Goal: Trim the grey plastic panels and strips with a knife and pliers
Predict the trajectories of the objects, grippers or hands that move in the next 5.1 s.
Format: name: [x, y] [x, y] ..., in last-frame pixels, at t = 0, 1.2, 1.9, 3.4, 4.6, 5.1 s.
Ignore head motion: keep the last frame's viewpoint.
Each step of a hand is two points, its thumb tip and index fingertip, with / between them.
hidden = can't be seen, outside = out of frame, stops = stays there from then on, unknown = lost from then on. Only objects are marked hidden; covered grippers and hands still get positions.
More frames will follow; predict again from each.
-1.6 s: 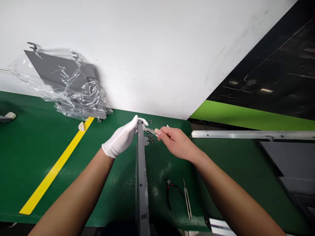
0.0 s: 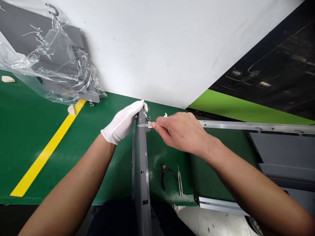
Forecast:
grey plastic panel: [141, 177] [141, 172] [141, 165] [141, 173] [147, 191] [147, 190]
slim white utility knife: [153, 125] [163, 118] [154, 119] [173, 144] [171, 218] [170, 222]
left hand: [144, 102]/[147, 112] [142, 107]/[147, 112] [144, 136]/[145, 107] [150, 114]/[148, 112] [154, 115]/[153, 112] [153, 115]/[152, 112]
right hand: [154, 124]/[167, 132] [161, 114]/[170, 129] [153, 118]/[168, 128] [171, 145]/[187, 158] [173, 224]/[179, 218] [172, 228]/[178, 221]

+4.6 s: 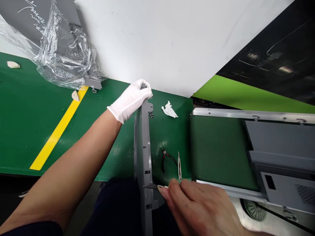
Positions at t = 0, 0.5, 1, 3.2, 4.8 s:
grey plastic panel: [144, 167] [143, 167] [143, 167] hidden [148, 154]
slim white utility knife: [164, 189] [163, 192] [163, 197] [205, 174] [168, 111]
right hand: [165, 193]/[171, 190] [164, 197]/[170, 192] [165, 201]/[174, 202] [211, 156]/[199, 163] [167, 108]/[182, 124]

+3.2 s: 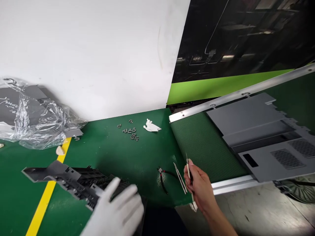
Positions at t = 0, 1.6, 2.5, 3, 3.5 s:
grey plastic panel: hidden [125, 187] [118, 178] [119, 180] [122, 180]
slim white utility knife: [190, 182] [118, 143] [114, 127] stops
right hand: [189, 160]/[184, 172] [116, 142]/[134, 149] [110, 127]/[129, 130] stops

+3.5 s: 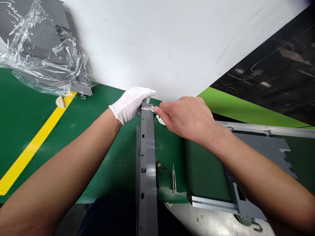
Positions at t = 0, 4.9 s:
slim white utility knife: [157, 110] [181, 148]
right hand: [156, 108]/[170, 118] [184, 130]/[175, 143]

